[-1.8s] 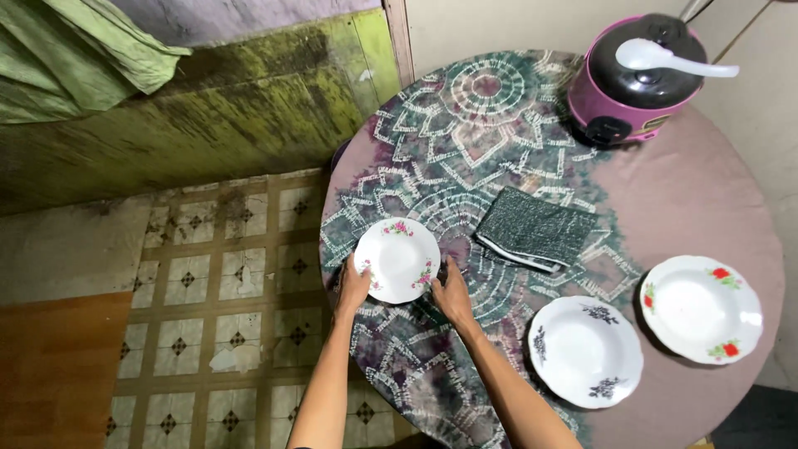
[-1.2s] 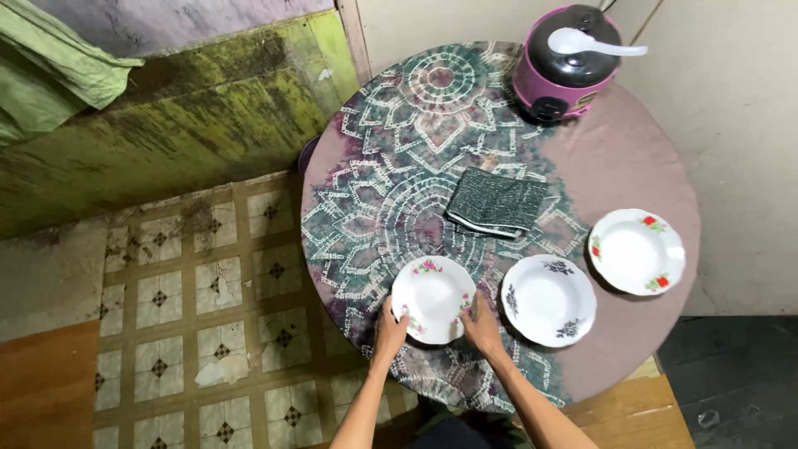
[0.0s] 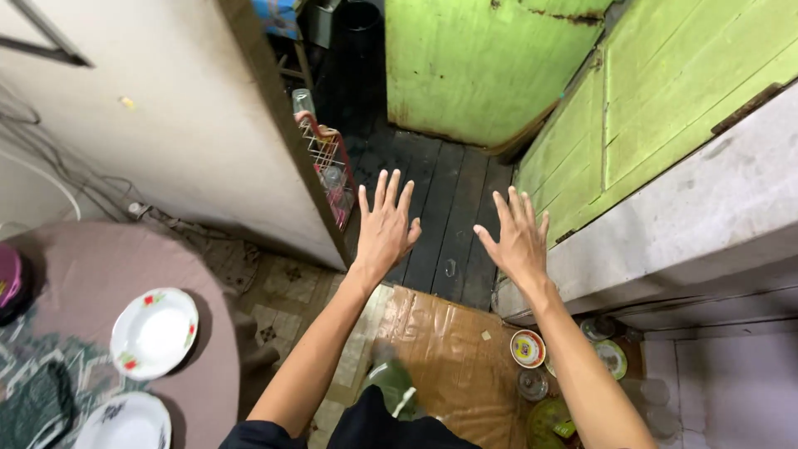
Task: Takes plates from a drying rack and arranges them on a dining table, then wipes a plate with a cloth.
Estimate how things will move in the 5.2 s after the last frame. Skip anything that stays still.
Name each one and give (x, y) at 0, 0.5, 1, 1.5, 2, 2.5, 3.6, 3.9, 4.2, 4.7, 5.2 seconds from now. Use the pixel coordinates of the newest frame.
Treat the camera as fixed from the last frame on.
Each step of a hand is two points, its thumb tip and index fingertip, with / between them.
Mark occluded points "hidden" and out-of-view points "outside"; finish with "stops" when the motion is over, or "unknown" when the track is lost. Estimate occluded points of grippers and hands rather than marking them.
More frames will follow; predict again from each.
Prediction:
white plate with orange flowers: hidden hidden hidden hidden hidden hidden (297, 166) (286, 149) (278, 117) (306, 48) (408, 85)
left hand: (415, 219)/(406, 181) (420, 97)/(411, 64) (380, 49)/(364, 23) (334, 37)/(313, 24) (247, 16)/(220, 8) (234, 48)/(216, 52) (310, 156)/(306, 164) (306, 143)/(313, 159) (306, 126)/(317, 139) (337, 35)/(340, 49) (434, 73)/(444, 85)
right hand: (476, 230)/(498, 194) (481, 105)/(499, 73) (429, 43)/(435, 19) (367, 2)/outside outside (203, 34)/(184, 34) (290, 156)/(275, 169) (277, 131)/(263, 143) (256, 99)/(251, 111) (278, 51)/(276, 65) (387, 91)/(388, 108)

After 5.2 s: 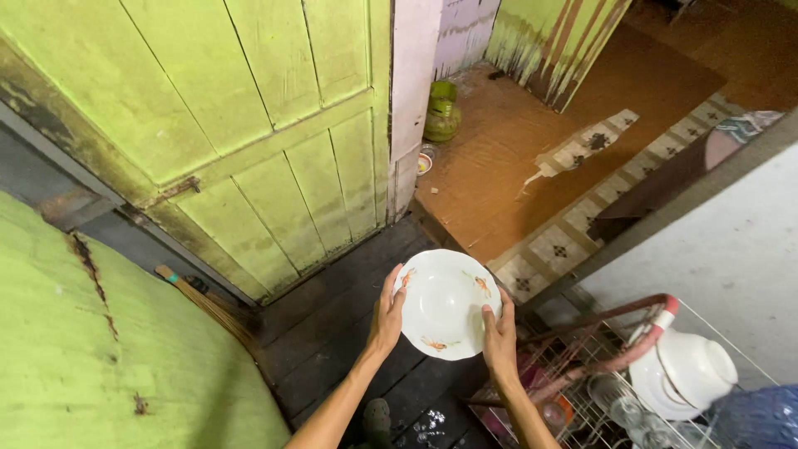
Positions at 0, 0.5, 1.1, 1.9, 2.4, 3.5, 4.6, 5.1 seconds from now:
white plate with orange flowers: (445, 304) (462, 211) (553, 108) (688, 14) (747, 70) outside stops
left hand: (402, 288)/(401, 264) (429, 195)/(429, 181) (524, 90)/(530, 88) (660, 6)/(669, 6) (723, 62)/(734, 60) outside outside outside
right hand: (486, 305)/(495, 287) (494, 218)/(505, 211) (581, 115)/(594, 115) (719, 16)/(738, 27) (773, 76)/(787, 90) outside outside outside

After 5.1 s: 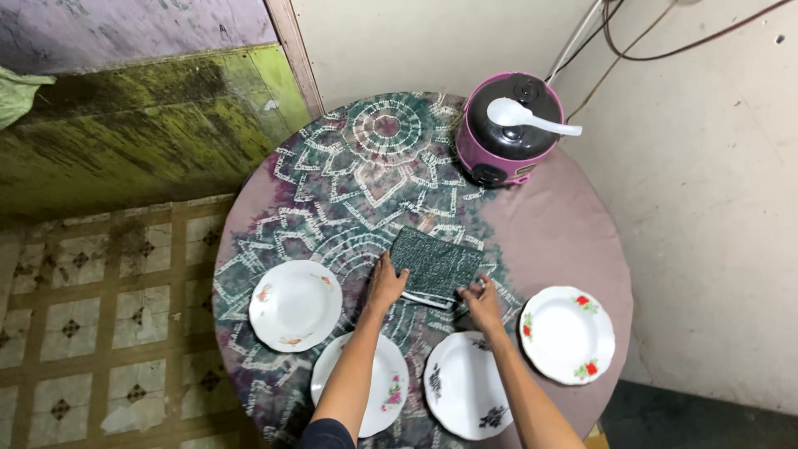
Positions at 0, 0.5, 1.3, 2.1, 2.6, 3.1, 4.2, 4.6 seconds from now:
white plate with black flowers: (469, 385) (469, 385) (469, 385) (458, 360) (453, 363) (422, 383) (430, 409) (442, 422)
dark green cloth: (434, 266) (442, 275) outside (499, 398) (519, 423) outside outside outside
left hand: (406, 269)/(385, 249) (420, 291)/(419, 275) outside/(408, 440) (444, 378)/(415, 368) (427, 379)/(423, 367) (354, 393)/(363, 366) (364, 414)/(377, 392) (376, 428)/(396, 415)
right hand: (460, 289)/(482, 272) (467, 301)/(468, 288) outside (506, 403)/(508, 365) (512, 440)/(526, 374) outside/(441, 437) outside outside

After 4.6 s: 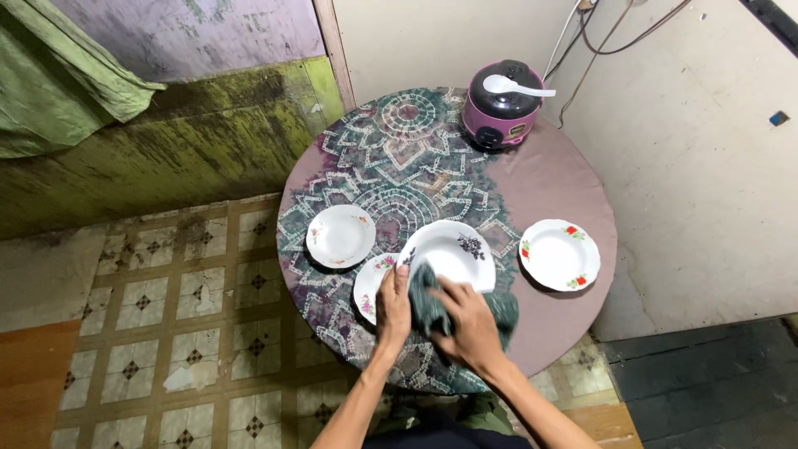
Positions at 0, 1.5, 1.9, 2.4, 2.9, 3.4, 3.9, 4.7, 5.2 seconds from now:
white plate with black flowers: (446, 264) (428, 300) (422, 300) (443, 262) (497, 259) (522, 233) (520, 238) (504, 240) (489, 242)
dark green cloth: (443, 307) (451, 262) (453, 257) (438, 285) (527, 254) (529, 268) (519, 289) (513, 281) (527, 274)
left hand: (400, 268)/(414, 275) (394, 275)/(408, 286) (389, 272)/(398, 267) (400, 263)/(404, 260) (452, 249)/(450, 241) (455, 238)/(451, 228) (456, 240)/(451, 237) (445, 241)/(442, 238) (427, 248)/(432, 251)
right hand: (436, 335)/(431, 291) (439, 273)/(449, 233) (444, 272)/(450, 229) (439, 303)/(423, 265) (521, 268)/(519, 226) (532, 284)/(523, 244) (526, 309)/(505, 273) (521, 288)/(503, 254) (534, 291)/(516, 256)

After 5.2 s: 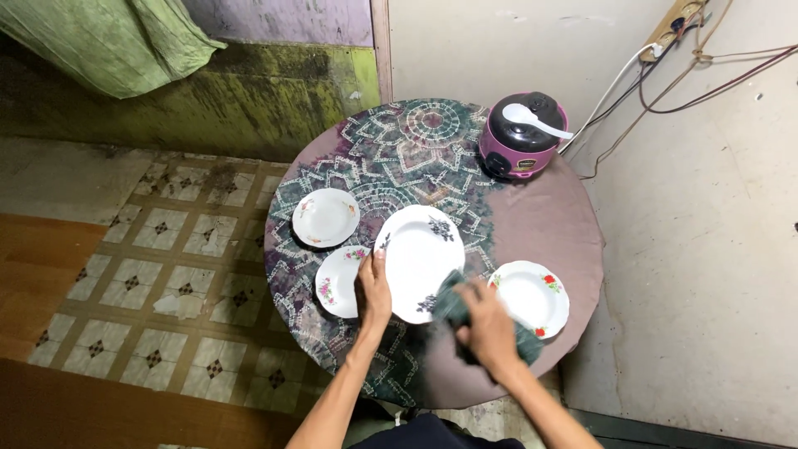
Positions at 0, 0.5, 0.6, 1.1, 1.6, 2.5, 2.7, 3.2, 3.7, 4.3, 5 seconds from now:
white plate with black flowers: (419, 263) (435, 284) (438, 293) (445, 268) (434, 261) (392, 299) (386, 246) (360, 258) (374, 263) (372, 243) (350, 238)
dark green cloth: (464, 309) (481, 264) (464, 266) (438, 284) (427, 300) (437, 264) (412, 276) (375, 242) (364, 254) (335, 280) (337, 300)
left hand: (377, 253)/(387, 259) (395, 262)/(406, 275) (405, 264)/(409, 269) (402, 263)/(405, 266) (387, 260)/(399, 272) (389, 268)/(399, 254) (348, 230)/(364, 230) (324, 229)/(343, 226) (336, 237)/(345, 239) (326, 216)/(342, 211) (307, 212)/(322, 211)
right hand: (467, 329)/(457, 288) (465, 276)/(473, 240) (454, 279)/(455, 240) (429, 297)/(428, 263) (423, 316)/(421, 277) (444, 278)/(424, 249) (421, 286)/(408, 253) (375, 258)/(374, 219) (368, 269)/(372, 231) (345, 289)/(326, 259) (328, 308)/(331, 274)

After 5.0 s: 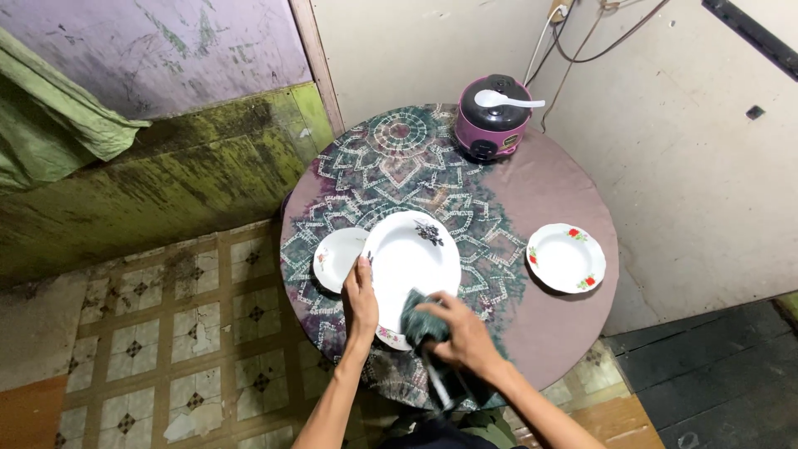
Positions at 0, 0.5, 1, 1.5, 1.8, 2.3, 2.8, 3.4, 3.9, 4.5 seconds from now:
white plate with black flowers: (410, 268) (444, 278) (418, 279) (414, 271) (412, 288) (420, 287) (421, 290) (421, 293) (425, 307) (434, 314)
dark green cloth: (434, 332) (428, 285) (460, 300) (443, 303) (439, 268) (453, 273) (457, 266) (476, 265) (459, 268) (445, 287)
left hand: (360, 261)/(367, 254) (392, 279)/(399, 269) (367, 261)/(374, 257) (371, 261)/(378, 255) (373, 274)/(377, 265) (386, 275)/(400, 275) (388, 281)/(397, 283) (368, 278)/(381, 271) (380, 288)/(392, 282) (389, 285)/(399, 278)
right hand: (426, 344)/(417, 310) (412, 297)/(412, 258) (452, 313)/(450, 280) (446, 315)/(437, 281) (433, 288)/(426, 253) (456, 289)/(445, 257) (451, 278)/(449, 246) (462, 279)/(466, 246) (453, 283)/(452, 246) (442, 303)/(427, 270)

